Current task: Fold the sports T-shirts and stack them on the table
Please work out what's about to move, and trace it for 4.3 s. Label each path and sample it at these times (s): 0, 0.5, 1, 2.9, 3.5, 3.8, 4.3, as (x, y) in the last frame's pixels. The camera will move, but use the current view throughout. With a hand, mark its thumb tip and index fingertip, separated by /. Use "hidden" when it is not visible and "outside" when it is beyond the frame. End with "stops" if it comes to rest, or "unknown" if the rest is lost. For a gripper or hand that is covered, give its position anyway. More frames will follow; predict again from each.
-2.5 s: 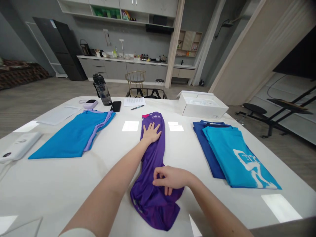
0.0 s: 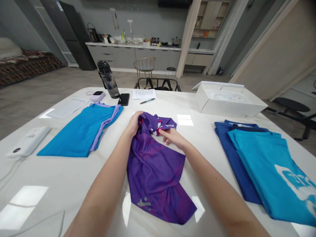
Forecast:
purple sports T-shirt with pink striped sleeve: (154, 165) (154, 160) (159, 162) (166, 158) (167, 157) (166, 154) (167, 150)
left hand: (145, 112)/(147, 113) (136, 106)/(136, 107) (129, 113)/(129, 106) (127, 116)/(126, 112) (145, 123)/(141, 120) (150, 118)/(147, 113) (153, 112)/(151, 107)
right hand: (158, 130)/(159, 135) (173, 129)/(174, 130) (189, 121)/(191, 118) (204, 125)/(206, 124) (178, 120)/(176, 117) (172, 118)/(174, 114) (174, 114)/(177, 110)

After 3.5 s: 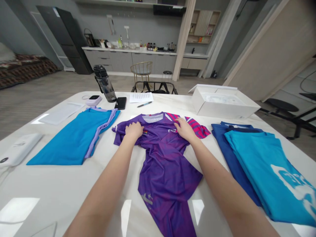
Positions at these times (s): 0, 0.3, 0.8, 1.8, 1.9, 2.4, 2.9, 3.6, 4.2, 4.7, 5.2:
purple sports T-shirt with pink striped sleeve: (165, 161) (164, 158) (166, 154) (168, 154) (168, 154) (167, 152) (168, 153) (169, 158) (163, 168) (161, 179) (159, 178)
left hand: (143, 126)/(139, 124) (148, 122)/(144, 116) (150, 115)/(148, 111) (163, 142)/(162, 132) (162, 140)/(162, 131) (153, 126)/(154, 119) (170, 139)/(173, 135) unknown
right hand: (175, 123)/(174, 120) (170, 121)/(171, 117) (172, 117)/(174, 112) (173, 130)/(175, 124) (175, 133)/(177, 126) unknown

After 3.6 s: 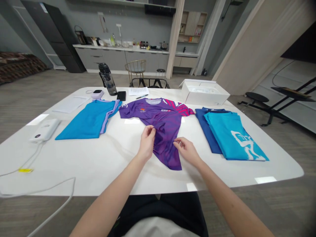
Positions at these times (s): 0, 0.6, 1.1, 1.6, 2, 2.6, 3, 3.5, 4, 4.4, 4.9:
purple sports T-shirt with pink striped sleeve: (163, 127) (159, 131) (158, 138) (156, 138) (156, 140) (155, 140) (153, 138) (154, 144) (151, 136) (148, 137) (147, 135)
right hand: (175, 142)/(174, 141) (167, 168)/(167, 163) (194, 172)/(196, 170) (187, 171)/(187, 172) (190, 174)/(190, 174) (178, 166)/(175, 156) (180, 156)/(178, 147) (171, 120)/(171, 120) (165, 110)/(167, 109) (130, 108)/(130, 106) (152, 107)/(154, 105)

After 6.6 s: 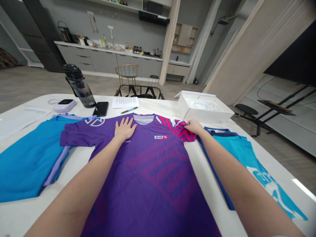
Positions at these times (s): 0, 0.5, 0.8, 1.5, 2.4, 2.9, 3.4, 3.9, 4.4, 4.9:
purple sports T-shirt with pink striped sleeve: (146, 168) (145, 167) (146, 167) (146, 168) (145, 168) (145, 167) (144, 164) (145, 162) (143, 161) (144, 166)
right hand: (185, 128)/(187, 129) (181, 125)/(184, 126) (187, 126)/(188, 124) (185, 124)/(187, 123) (188, 126)/(193, 128) (192, 124)/(194, 121) (195, 121)/(196, 121) (195, 126)/(202, 125) (179, 113)/(184, 120) (170, 120)/(166, 118)

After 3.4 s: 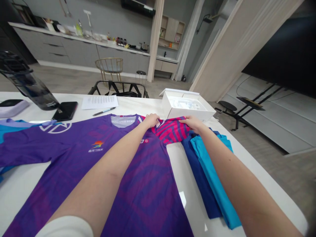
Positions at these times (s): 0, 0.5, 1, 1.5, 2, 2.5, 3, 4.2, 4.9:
purple sports T-shirt with pink striped sleeve: (121, 174) (122, 172) (117, 173) (121, 176) (118, 176) (116, 178) (119, 187) (99, 209) (93, 225)
left hand: (158, 121)/(159, 121) (156, 120)/(156, 121) (150, 115)/(152, 115) (134, 125)/(133, 128) (121, 116)/(125, 116) (108, 123)/(109, 116) (126, 144)/(127, 134) (144, 202)/(151, 183) (152, 210)/(157, 198)
right hand: (178, 121)/(178, 121) (178, 127)/(185, 126) (156, 115)/(163, 123) (152, 121)/(148, 118) (145, 119)/(146, 120) (139, 117)/(141, 115) unknown

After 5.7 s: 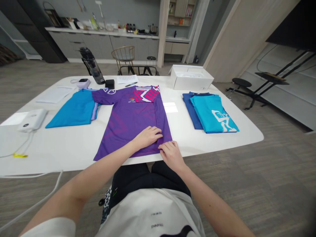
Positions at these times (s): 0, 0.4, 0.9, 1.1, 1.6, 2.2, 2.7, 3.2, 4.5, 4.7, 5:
purple sports T-shirt with pink striped sleeve: (137, 120) (135, 120) (135, 119) (135, 118) (140, 122) (143, 123) (139, 120) (137, 122) (135, 120) (135, 119) (134, 114)
left hand: (158, 137)/(162, 136) (150, 138)/(155, 138) (141, 148)/(144, 148) (140, 150)/(145, 149) (139, 103)/(138, 102) (137, 91)/(134, 91) (128, 82)/(128, 82) (140, 99)/(140, 94) (95, 92)/(94, 93) (94, 89)/(94, 90) (109, 72)/(107, 74)
right hand: (162, 148)/(158, 149) (165, 148)/(163, 141) (166, 150)/(161, 148) (163, 151)/(162, 150) (158, 109)/(158, 110) (160, 94)/(160, 94) (159, 92)/(159, 93) (149, 99)/(150, 96) (118, 90)/(118, 90) (118, 89)/(118, 91) (123, 84)/(122, 85)

